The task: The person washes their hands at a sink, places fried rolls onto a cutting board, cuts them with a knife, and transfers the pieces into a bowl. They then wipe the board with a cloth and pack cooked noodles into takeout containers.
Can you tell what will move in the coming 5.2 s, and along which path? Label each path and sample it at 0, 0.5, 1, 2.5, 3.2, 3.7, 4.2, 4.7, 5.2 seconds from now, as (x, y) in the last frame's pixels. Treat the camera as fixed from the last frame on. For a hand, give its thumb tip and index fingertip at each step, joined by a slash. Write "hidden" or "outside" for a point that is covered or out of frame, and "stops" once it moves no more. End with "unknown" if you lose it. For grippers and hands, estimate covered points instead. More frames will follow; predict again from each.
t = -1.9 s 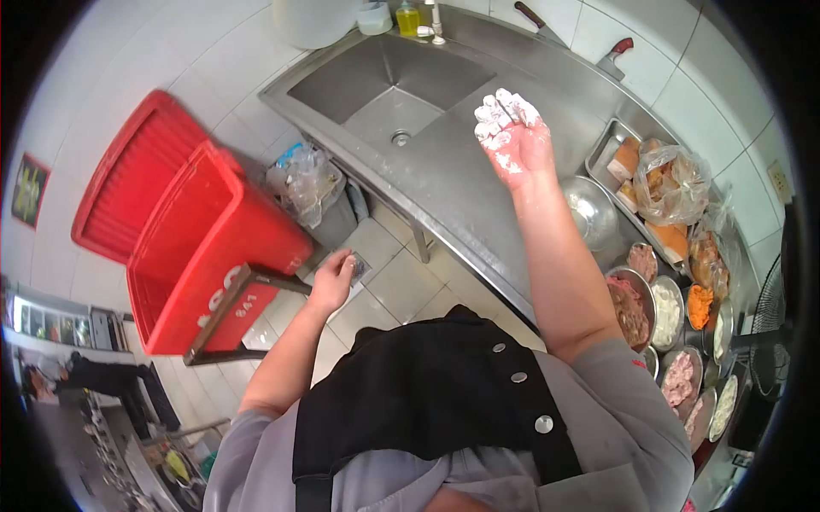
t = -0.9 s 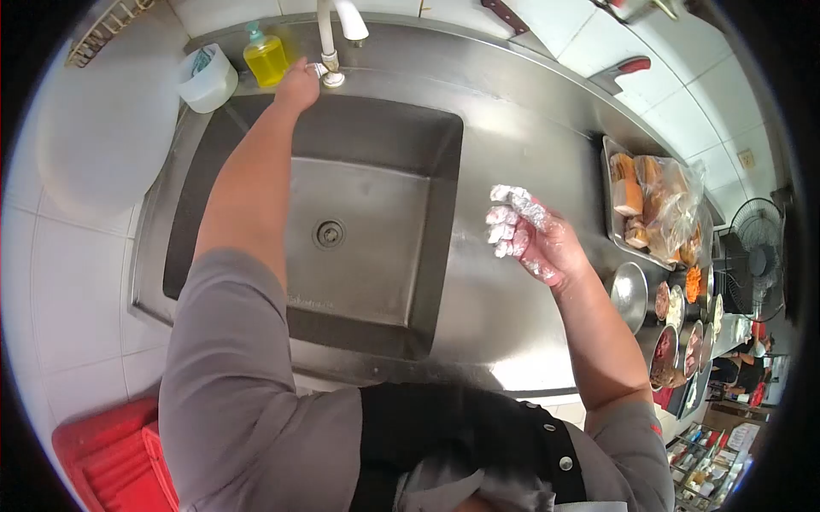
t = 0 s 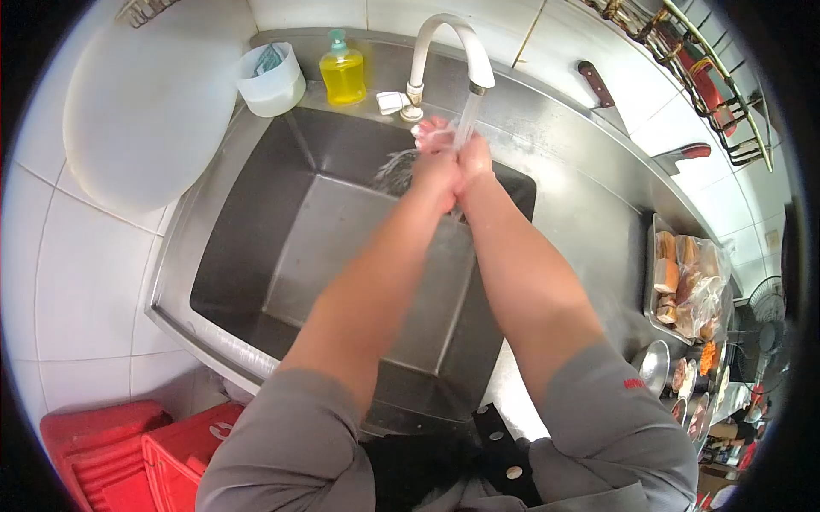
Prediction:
left hand: (453, 138)/(455, 140) (469, 150)/(482, 156) (447, 147)/(451, 154) (398, 295)/(387, 252) outside (651, 498)/(652, 490) (669, 511)/(669, 506) (678, 511)/(678, 507) (688, 504)/(687, 500)
right hand: (454, 124)/(435, 121) (467, 139)/(465, 133) (442, 193)/(430, 168) (581, 457)/(586, 434) outside outside outside outside outside

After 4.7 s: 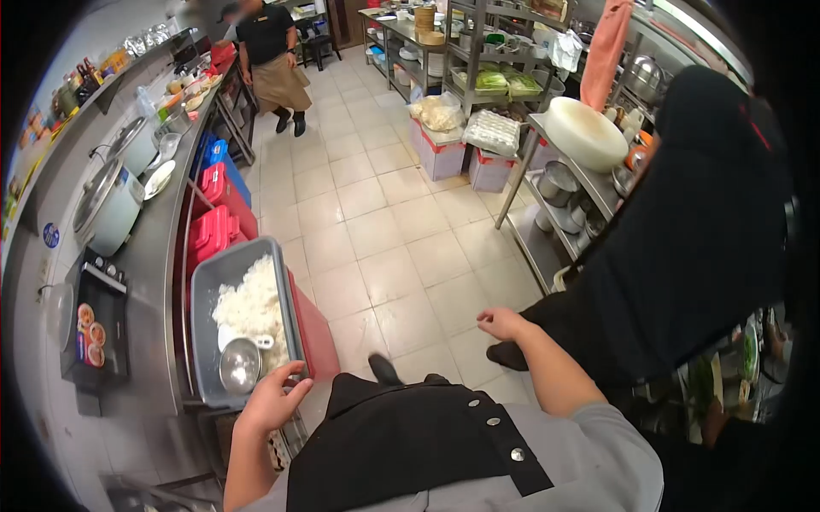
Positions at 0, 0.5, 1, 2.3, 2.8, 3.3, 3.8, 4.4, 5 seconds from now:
left hand: (309, 382)/(302, 366) (316, 173)/(314, 174) (312, 169)/(308, 176) (324, 78)/(321, 83) (335, 56)/(335, 61) (338, 46)/(337, 50) (335, 42)/(334, 45) (334, 36)/(333, 39) (337, 34)/(336, 36)
right hand: (481, 328)/(482, 323) (491, 277)/(495, 282) (475, 185)/(476, 188) (388, 49)/(389, 53) (383, 49)/(385, 51) (383, 50)/(385, 53) (386, 47)/(387, 49) (362, 31)/(363, 33) (388, 5)/(389, 6)

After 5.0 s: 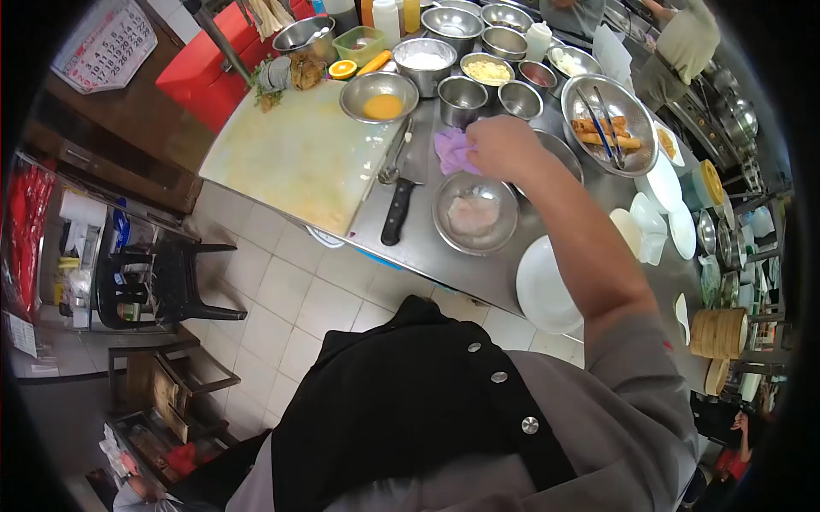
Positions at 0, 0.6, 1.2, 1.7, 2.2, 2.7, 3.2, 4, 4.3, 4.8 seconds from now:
purple cloth: (456, 150) (426, 143) (401, 157) stops
steel bowl with egg: (379, 99) (379, 99) (382, 89) (467, 139) (596, 348) (670, 406) (704, 372) hidden hidden hidden
round white plate: (548, 287) (548, 287) (548, 287) (548, 287) (548, 287) (548, 287) (548, 287) (560, 288) (580, 300) (640, 302)
left hand: (320, 385)/(323, 387) (279, 162)/(283, 174) (352, 91)/(355, 95) (418, 119)/(421, 123) (584, 323)/(577, 322) (639, 328)/(629, 325) (618, 323)/(604, 318) (448, 365)/(446, 362) (358, 359)/(362, 358) (375, 306)/(376, 307)
right hand: (474, 151)/(476, 146) (414, 125)/(409, 110) (370, 234)/(378, 221) (502, 355)/(500, 349) (612, 384)/(599, 377) (667, 433)/(663, 430) (702, 386)/(698, 384) (595, 305)/(600, 300) (604, 317)/(605, 317) (658, 304)/(657, 305)

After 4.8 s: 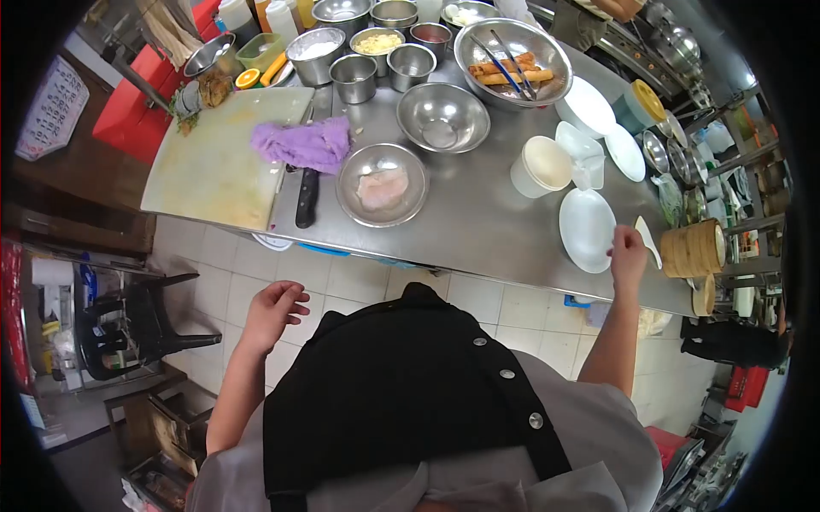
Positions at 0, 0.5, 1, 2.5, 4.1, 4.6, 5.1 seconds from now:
left hand: (296, 287)/(302, 289) (283, 227)/(291, 228) (170, 43)/(176, 41) (129, 21)/(129, 1) unknown
right hand: (610, 229)/(610, 230) (419, 192)/(425, 209) (437, 201)/(442, 213) (426, 10)/(435, 21) unknown

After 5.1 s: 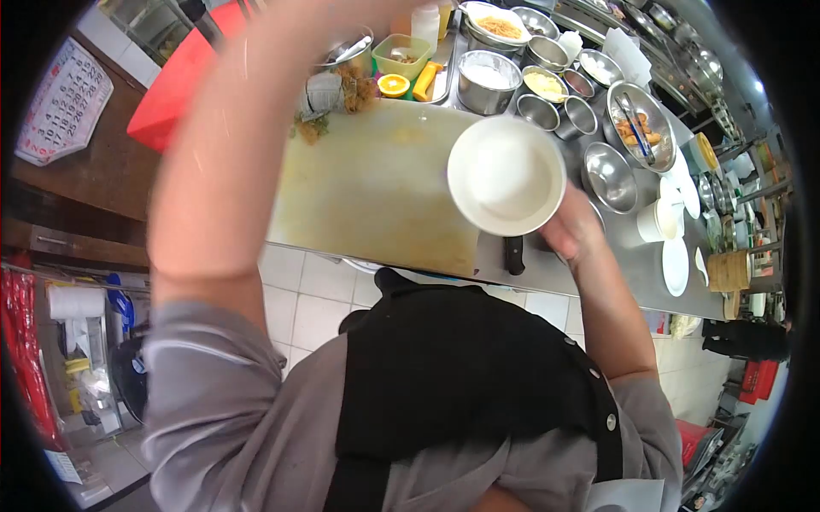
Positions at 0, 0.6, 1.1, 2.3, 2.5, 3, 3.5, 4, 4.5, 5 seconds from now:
purple cloth: (493, 182) (485, 180) (439, 149) (537, 174) stops
white paper bowl: (506, 175) (315, 184) (309, 176) stops
blue-handled metal tongs: (635, 129) (635, 129) (635, 129) (633, 121) (628, 120) (702, 149) (705, 270) (704, 269) (633, 181) outside
bunch of fried rolls: (637, 131) (637, 131) (637, 131) (637, 131) (637, 131) (637, 131) (648, 133) (658, 118) (469, 180) (417, 203)
left hand: (467, 42)/outside (289, 194)/(296, 194) (263, 201)/(255, 199) (284, 211)/(263, 202) (314, 212)/(287, 201) (621, 160)/(612, 134) (639, 150)/(630, 113) (645, 140)/(633, 104) (455, 227)/(436, 177) (397, 239)/(392, 191)
right hand: (539, 166)/(510, 164) (513, 188)/(514, 165) (420, 123)/(410, 109) (643, 150)/(650, 142) (643, 147)/(647, 131) (711, 174)/(716, 153) (702, 300)/(715, 279) (698, 298)/(713, 277) (652, 221)/(654, 184) outside

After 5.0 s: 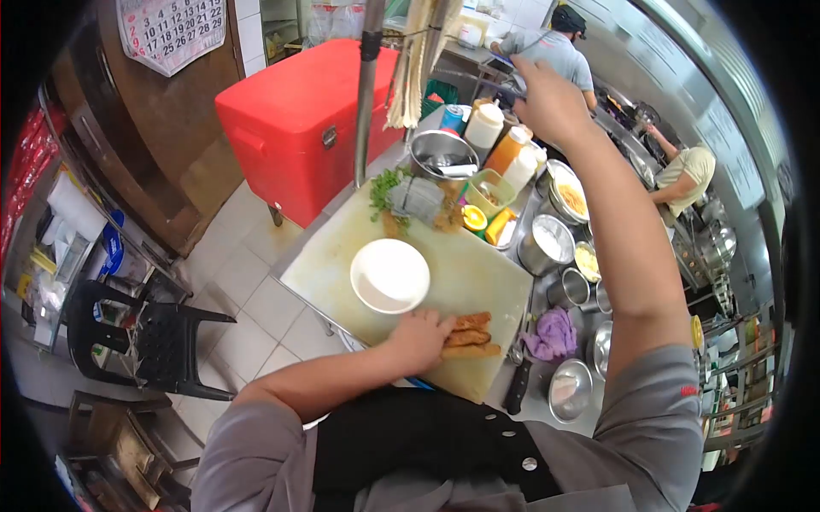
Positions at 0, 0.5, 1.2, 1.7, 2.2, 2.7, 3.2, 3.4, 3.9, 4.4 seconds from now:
bunch of fried rolls: (466, 337) (467, 333) (477, 320) (472, 319) (473, 321) (474, 315) (461, 320) (466, 313) stops
black-handled kitchen knife: (524, 366) (524, 366) (526, 358) (548, 359) (546, 355) (502, 380) (500, 381) (516, 367) (499, 363) (500, 353)
left hand: (437, 358)/(449, 318) (436, 355)/(454, 319) (449, 340)/(466, 304) (439, 339)/(458, 309) (444, 348)/(458, 306) (450, 339)/(465, 292) (436, 343)/(459, 300) (435, 333)/(461, 292) (434, 329)/(452, 285) (443, 330)/(457, 289)
right hand: (526, 99)/(518, 64) (438, 87)/(445, 58) (515, 393)/(536, 369) (536, 417)/(549, 392) (519, 425)/(530, 409) (498, 437)/(511, 424) (502, 440)/(515, 423) (505, 432)/(517, 416) (504, 424)/(513, 408) (491, 420)/(502, 401)

